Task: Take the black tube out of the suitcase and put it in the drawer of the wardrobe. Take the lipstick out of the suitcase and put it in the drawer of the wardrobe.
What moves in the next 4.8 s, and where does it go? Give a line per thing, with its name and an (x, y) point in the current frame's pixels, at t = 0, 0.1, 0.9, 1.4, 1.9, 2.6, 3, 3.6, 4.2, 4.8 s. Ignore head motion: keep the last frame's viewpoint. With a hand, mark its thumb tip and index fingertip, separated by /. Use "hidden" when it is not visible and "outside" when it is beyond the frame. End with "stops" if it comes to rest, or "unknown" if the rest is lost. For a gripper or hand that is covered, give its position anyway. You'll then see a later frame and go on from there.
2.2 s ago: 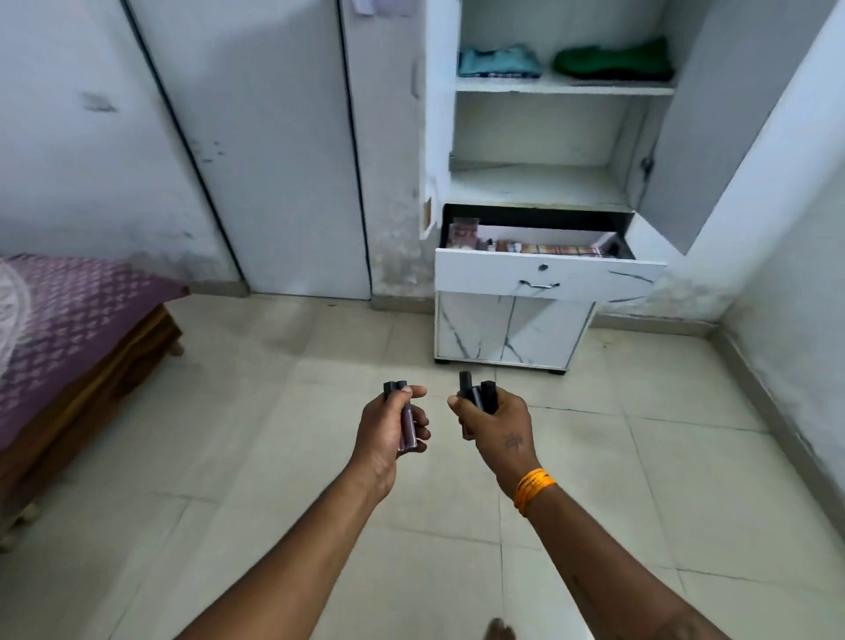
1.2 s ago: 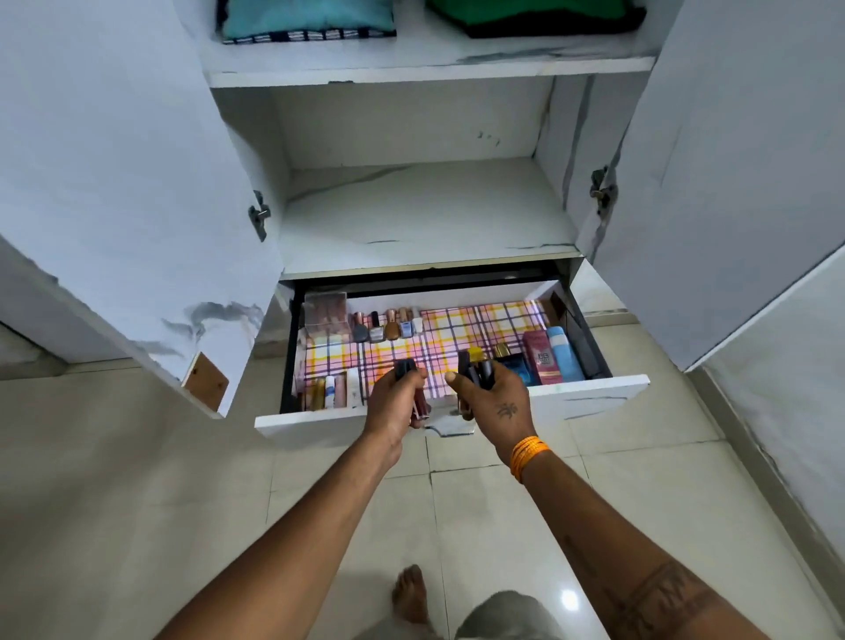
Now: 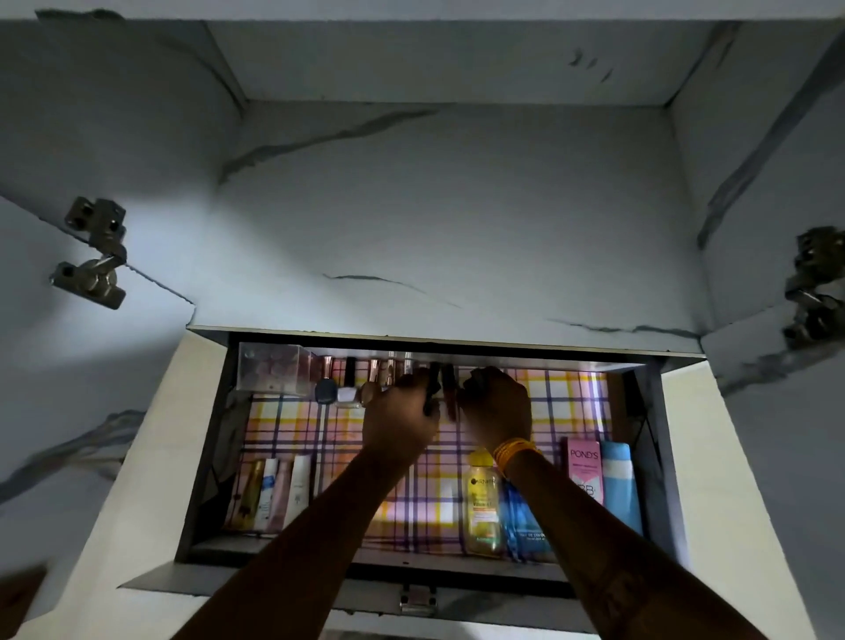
bunch of mauve lip gloss tubes with black caps: (436, 391) (439, 386) (427, 395) (441, 382) (437, 381) (438, 383) (437, 382) (422, 484) outside hidden
bunch of dark tubes with black caps: (470, 388) (472, 389) (483, 385) (472, 391) (469, 389) (469, 383) (465, 386) (449, 408) (449, 408) hidden
left hand: (433, 404)/(434, 385) (427, 414)/(438, 384) (436, 410)/(427, 389) (467, 392)/(451, 377) (453, 423)/(450, 389) (448, 431)/(450, 391) (452, 420)/(451, 400) (411, 406)/(407, 398) outside unknown
right hand: (458, 387)/(469, 392) (459, 394)/(469, 399) (471, 380)/(473, 395) (478, 387)/(486, 400) (477, 380)/(473, 392) (472, 377)/(488, 375) (479, 398)/(478, 392) (438, 388)/(429, 393) outside unknown

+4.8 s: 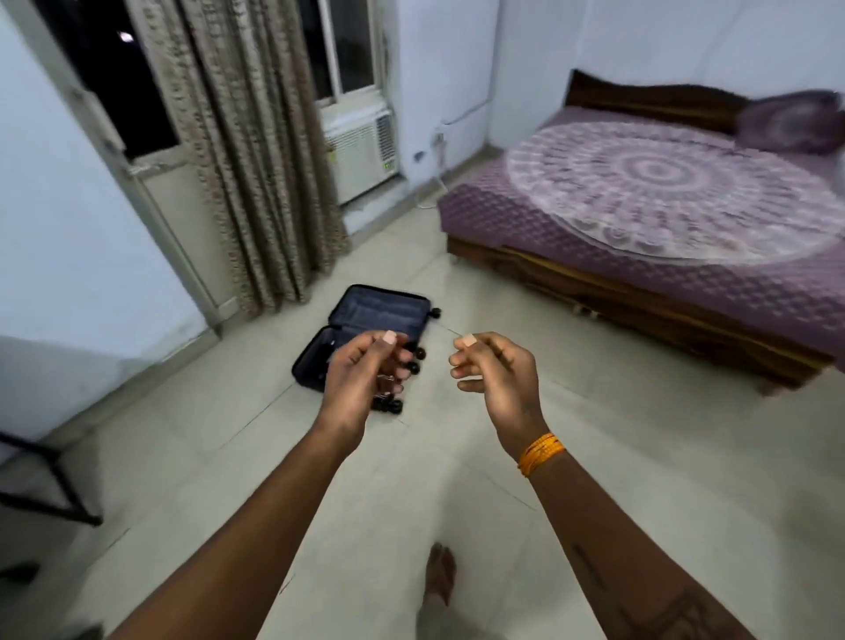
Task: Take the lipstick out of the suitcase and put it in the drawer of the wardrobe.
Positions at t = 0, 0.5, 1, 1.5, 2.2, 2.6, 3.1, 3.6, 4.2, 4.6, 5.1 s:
beige tube with white cap: hidden hidden (327, 357) (327, 357) (326, 361) (334, 367) (341, 361) (357, 352) (355, 353) stops
dark maroon lipstick: hidden hidden (328, 361) (328, 361) (333, 365) (342, 359) (355, 350) (362, 354) (371, 359) (376, 362) (383, 348)
nude lip gloss with silver cap: hidden hidden hidden hidden (375, 369) (375, 369) (375, 369) (375, 369) (374, 374) (370, 363) (376, 348)
red lip gloss with silver cap: hidden hidden hidden hidden (343, 388) (343, 388) (343, 388) (343, 388) (350, 372) (356, 362) (363, 348)
left hand: (384, 332)/(399, 339) (315, 241)/(326, 249) (287, 236)/(293, 245) (282, 262)/(284, 269) (324, 362)/(327, 359) (326, 367)/(329, 366) (340, 361)/(339, 359) (358, 349)/(358, 346) (357, 387)/(360, 386) (354, 390)/(353, 393) (363, 343)/(361, 347)
right hand: (460, 337)/(451, 349) (370, 244)/(367, 256) (323, 240)/(321, 249) (309, 260)/(308, 267) (330, 367)/(333, 366) (338, 371)/(339, 368) (349, 353)/(354, 351) (380, 360)/(382, 363) (378, 373)/(379, 371) (369, 361)/(375, 366) (374, 345)/(377, 351)

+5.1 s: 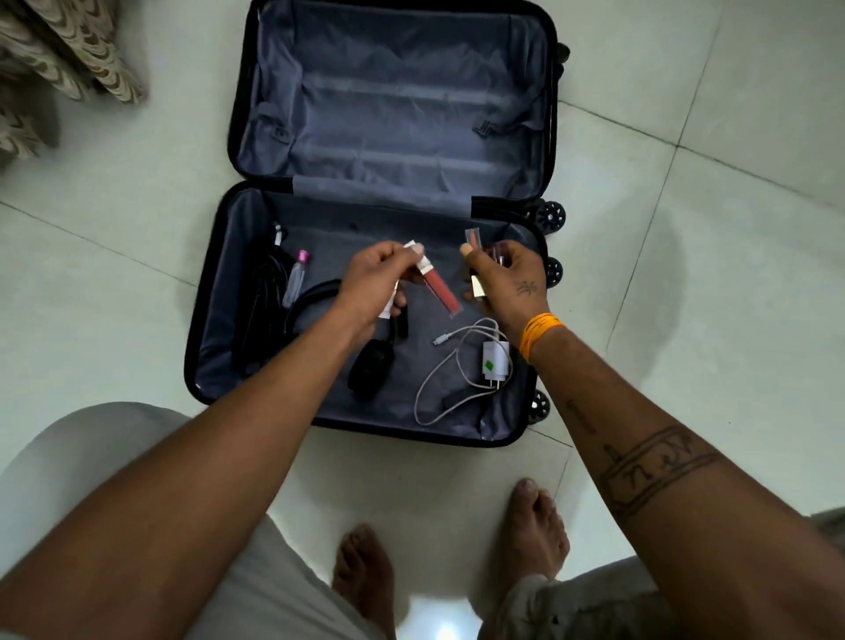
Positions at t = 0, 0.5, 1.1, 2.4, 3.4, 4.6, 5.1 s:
beige tube with white cap: (388, 302) (391, 208) hidden hidden hidden hidden hidden
dark maroon lipstick: (498, 255) (682, 65) hidden hidden hidden hidden hidden
nude lip gloss with silver cap: (475, 261) (649, 51) hidden hidden hidden hidden hidden
red lip gloss with silver cap: (434, 280) (450, 125) hidden hidden hidden hidden hidden
left hand: (420, 249)/(417, 264) (428, 54)/(438, 111) unknown
right hand: (462, 247)/(474, 265) (625, 81)/(616, 87) unknown

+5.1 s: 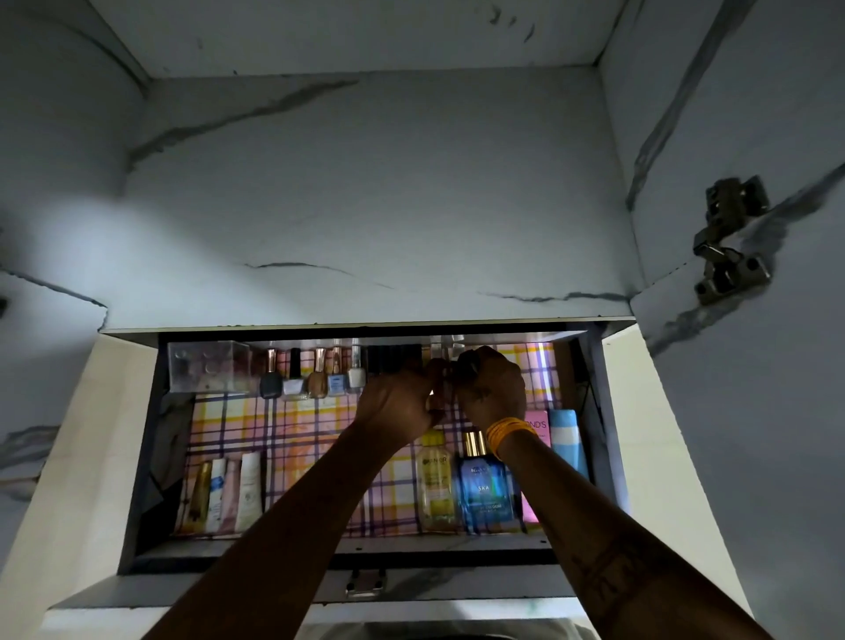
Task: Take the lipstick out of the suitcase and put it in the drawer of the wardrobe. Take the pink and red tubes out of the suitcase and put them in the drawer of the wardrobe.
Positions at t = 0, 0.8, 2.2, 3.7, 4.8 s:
dark maroon lipstick: (467, 366) (485, 361) (466, 364) hidden hidden
red lip gloss with silver cap: (436, 363) (425, 366) (429, 348) hidden hidden
left hand: (443, 408)/(443, 363) (436, 394)/(430, 349) (443, 402)/(448, 373) unknown
right hand: (458, 361)/(465, 368) (474, 364)/(471, 364) (474, 374)/(472, 366) unknown

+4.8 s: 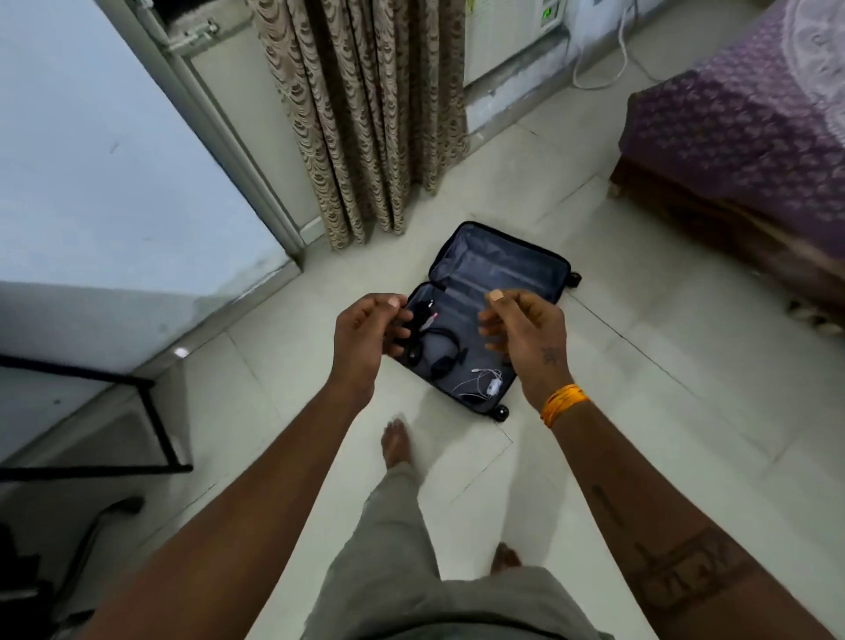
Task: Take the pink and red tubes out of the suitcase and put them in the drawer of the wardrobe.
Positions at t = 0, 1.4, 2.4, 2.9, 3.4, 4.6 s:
clear tube with pink cap: (429, 322) hidden (458, 314) (473, 387) (473, 391) (426, 260)
small black tube: (463, 356) (463, 357) (505, 351) hidden hidden (498, 251)
small bottle with dark red cap: hidden (503, 355) (500, 358) (498, 360) (499, 350) (485, 229)
black rectangular lipstick: hidden (469, 397) (469, 397) hidden hidden (448, 245)
left hand: (396, 302)/(407, 305) (436, 328)/(435, 322) (462, 315)/(461, 316) (472, 390)/(469, 387) (472, 386)/(472, 383) (448, 241)/(444, 242)
right hand: (493, 296)/(487, 310) (466, 349)/(466, 358) (497, 348)/(504, 350) (499, 359)/(507, 364) (494, 349)/(499, 356) (477, 239)/(484, 246)

